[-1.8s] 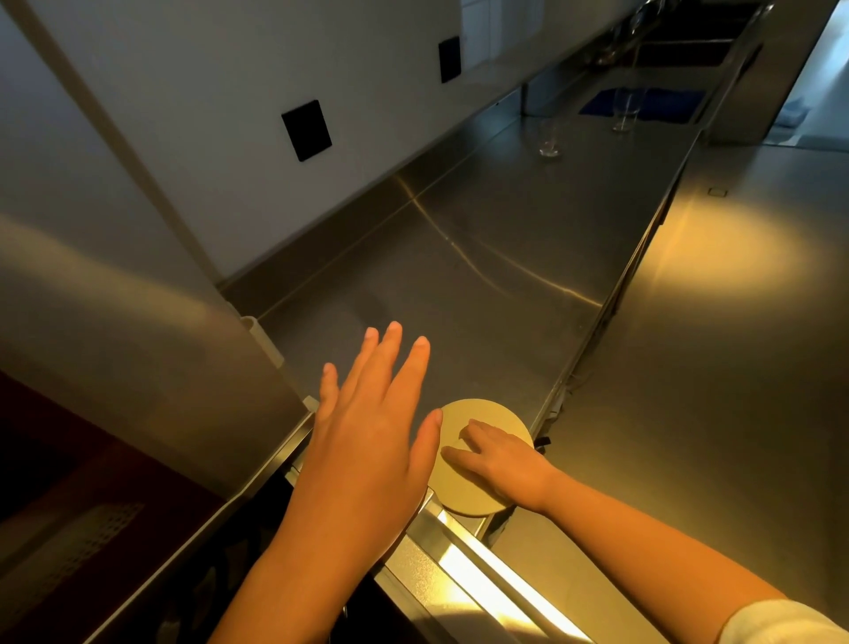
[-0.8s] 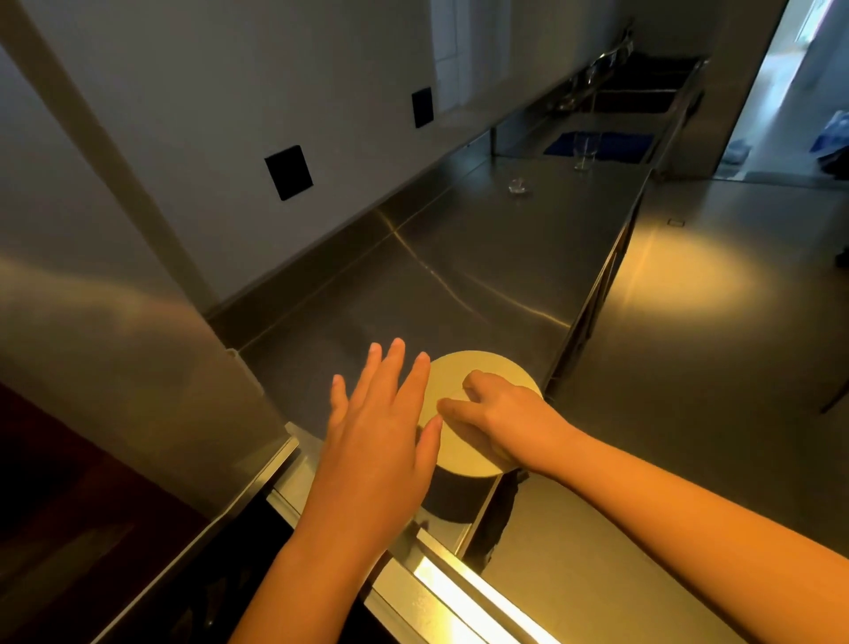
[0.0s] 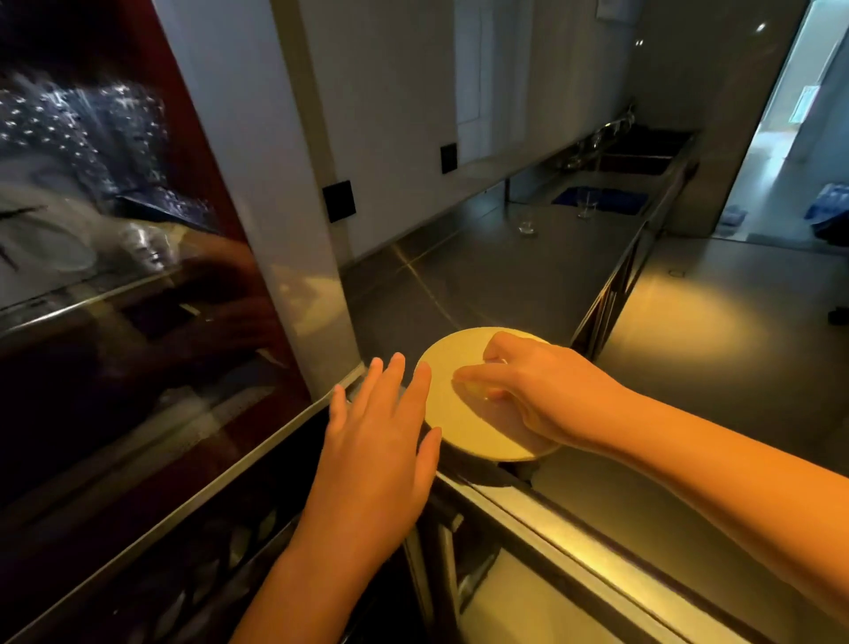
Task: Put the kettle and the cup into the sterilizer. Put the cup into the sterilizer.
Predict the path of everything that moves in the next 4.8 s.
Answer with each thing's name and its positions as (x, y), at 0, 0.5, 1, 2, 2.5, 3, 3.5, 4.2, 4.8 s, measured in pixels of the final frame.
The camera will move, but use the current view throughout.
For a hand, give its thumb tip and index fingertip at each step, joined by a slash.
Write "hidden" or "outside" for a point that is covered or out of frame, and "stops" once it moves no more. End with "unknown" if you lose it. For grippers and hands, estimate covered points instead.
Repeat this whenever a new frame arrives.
round white kettle lid: (491, 393) (390, 528) (304, 603) (215, 627) (185, 580) (159, 568) (167, 564) (173, 556) (173, 556)
left hand: (440, 408)/(421, 329) (289, 612)/(244, 499) outside/(116, 623) outside outside/(98, 643) outside/(95, 623) outside/(68, 604) outside/(113, 639) outside
right hand: (484, 382)/(451, 360) (362, 550)/(299, 492) (277, 637)/(220, 591) (199, 621)/(146, 613) (174, 571)/(122, 568) (147, 560)/(105, 553) (158, 557)/(123, 551) (179, 620)/(162, 573) outside/(216, 590)

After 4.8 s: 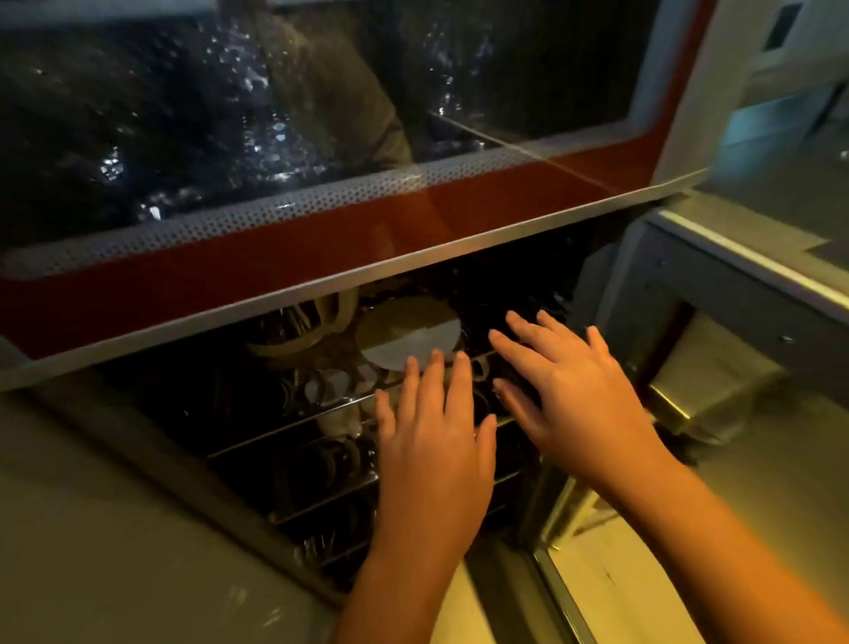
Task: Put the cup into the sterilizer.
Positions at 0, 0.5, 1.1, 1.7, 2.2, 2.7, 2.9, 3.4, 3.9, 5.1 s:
red-framed glass sterilizer door with recessed handle: (736, 438) (736, 438) (736, 438) (736, 438) outside outside outside outside outside outside
left hand: (487, 414)/(455, 365) (698, 499)/(653, 395) outside unknown
right hand: (500, 395)/(496, 339) (718, 488)/(708, 391) outside unknown

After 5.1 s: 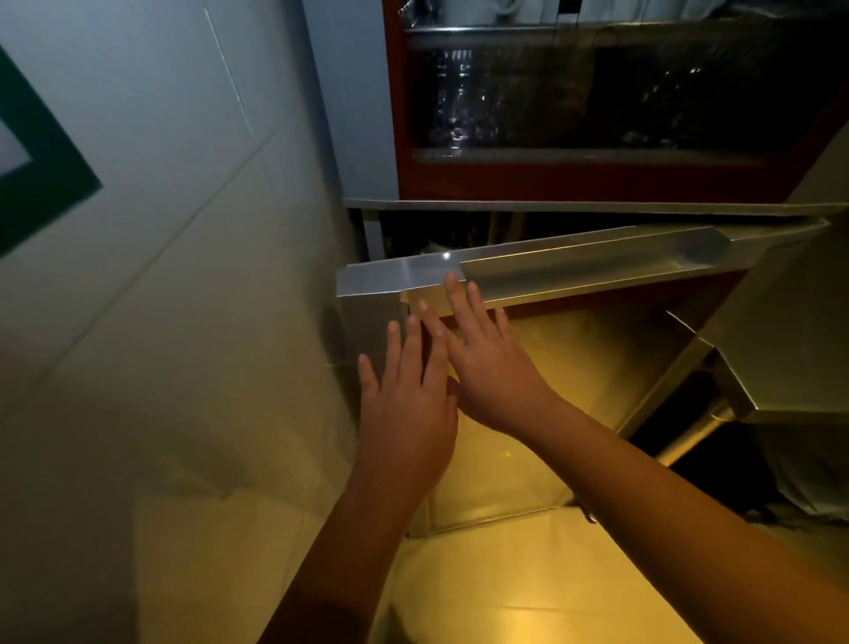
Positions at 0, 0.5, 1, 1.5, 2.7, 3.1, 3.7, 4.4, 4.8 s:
red-framed glass sterilizer door with recessed handle: (564, 385) (547, 347) (543, 350) (543, 350) hidden hidden hidden hidden hidden
left hand: (456, 376)/(436, 307) (428, 348)/(410, 293) (439, 363)/(423, 306) (563, 382)/(558, 324) outside outside outside outside outside
right hand: (431, 367)/(420, 293) (408, 306)/(420, 234) (413, 317)/(424, 253) (551, 373)/(560, 321) outside outside outside outside outside

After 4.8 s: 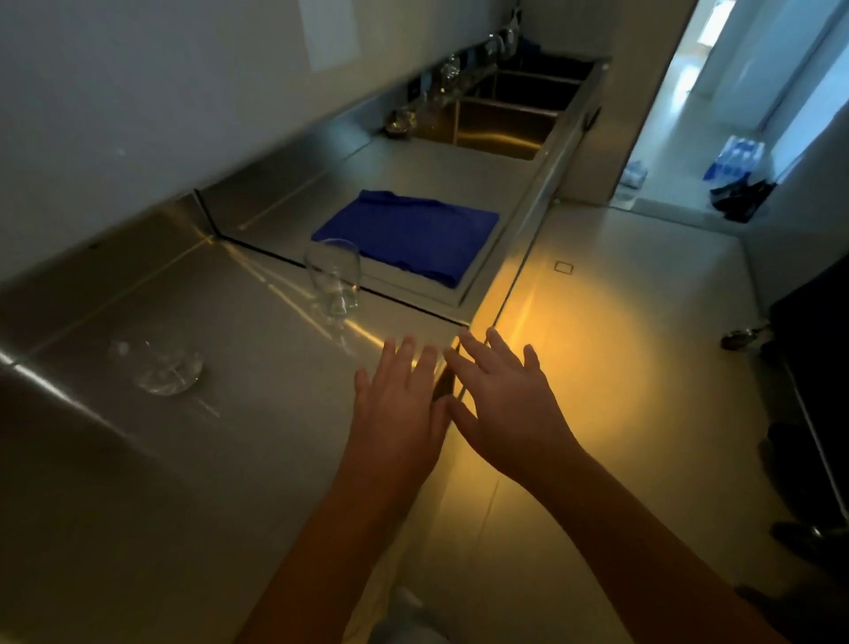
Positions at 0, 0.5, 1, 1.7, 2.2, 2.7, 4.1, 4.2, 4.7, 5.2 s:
tall clear glass cup: (336, 279) (336, 279) (336, 279) (328, 275) (324, 268) (326, 247) (253, 311) (241, 333) outside hidden
left hand: (446, 382)/(428, 322) (356, 287)/(329, 247) (343, 269)/(284, 240) (357, 264)/(301, 261) (353, 259)/(303, 252) (354, 244)/(302, 230) (197, 393)/(269, 343) (177, 433)/(260, 367) outside unknown
right hand: (436, 387)/(438, 331) (370, 281)/(364, 245) (352, 262)/(338, 226) (345, 277)/(323, 237) (344, 270)/(317, 229) (353, 250)/(309, 210) (303, 311)/(213, 273) (295, 337)/(198, 300) outside unknown

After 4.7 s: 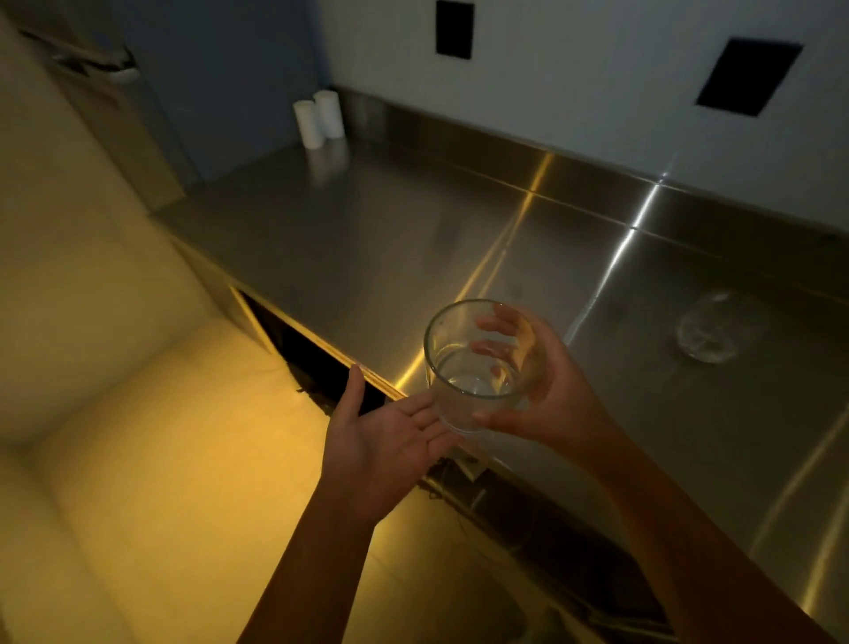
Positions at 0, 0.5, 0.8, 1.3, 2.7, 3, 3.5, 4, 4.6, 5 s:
tall clear glass cup: (478, 364) (272, 299) (214, 229) (78, 233) outside outside outside outside outside outside
left hand: (368, 361)/(468, 393) (198, 325)/(298, 336) (140, 259)/(237, 273) (16, 274)/(118, 273) outside/(25, 149) outside/(3, 131) outside outside outside outside
right hand: (470, 421)/(486, 311) (265, 338)/(277, 256) (207, 257)/(211, 198) (78, 261)/(72, 208) outside/(6, 102) outside outside outside outside outside/(4, 35)

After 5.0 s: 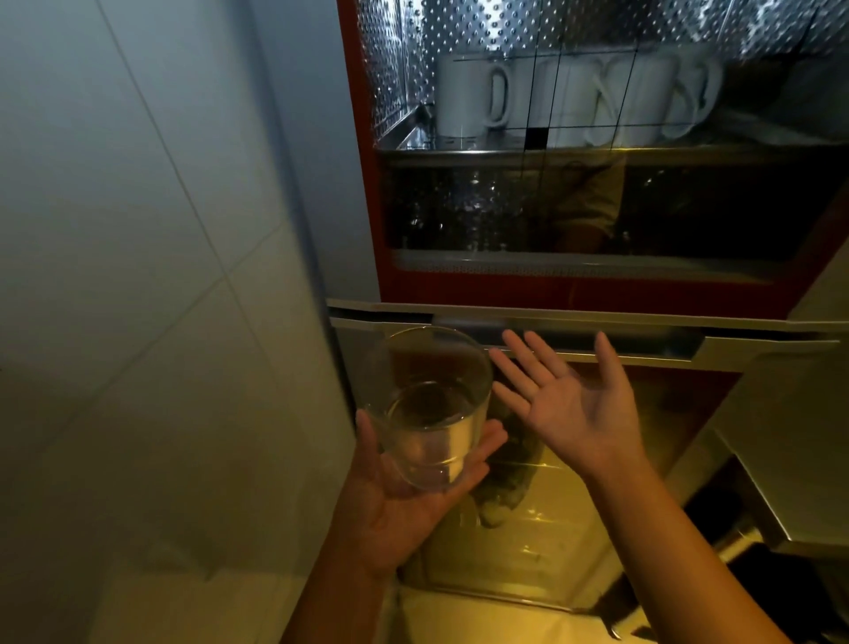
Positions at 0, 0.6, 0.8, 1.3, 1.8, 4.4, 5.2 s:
tall clear glass cup: (432, 405) (393, 402) (382, 407) (338, 454) (303, 499) outside (516, 509)
left hand: (378, 425)/(462, 413) (346, 414)/(430, 403) (335, 417)/(423, 408) (273, 491)/(389, 451) (207, 559)/(369, 480) outside (451, 497)/(574, 515)
right hand: (590, 328)/(518, 330) (535, 293)/(491, 309) (530, 289)/(489, 305) (518, 280)/(496, 305) (514, 310)/(499, 334) outside (529, 628)/(576, 451)

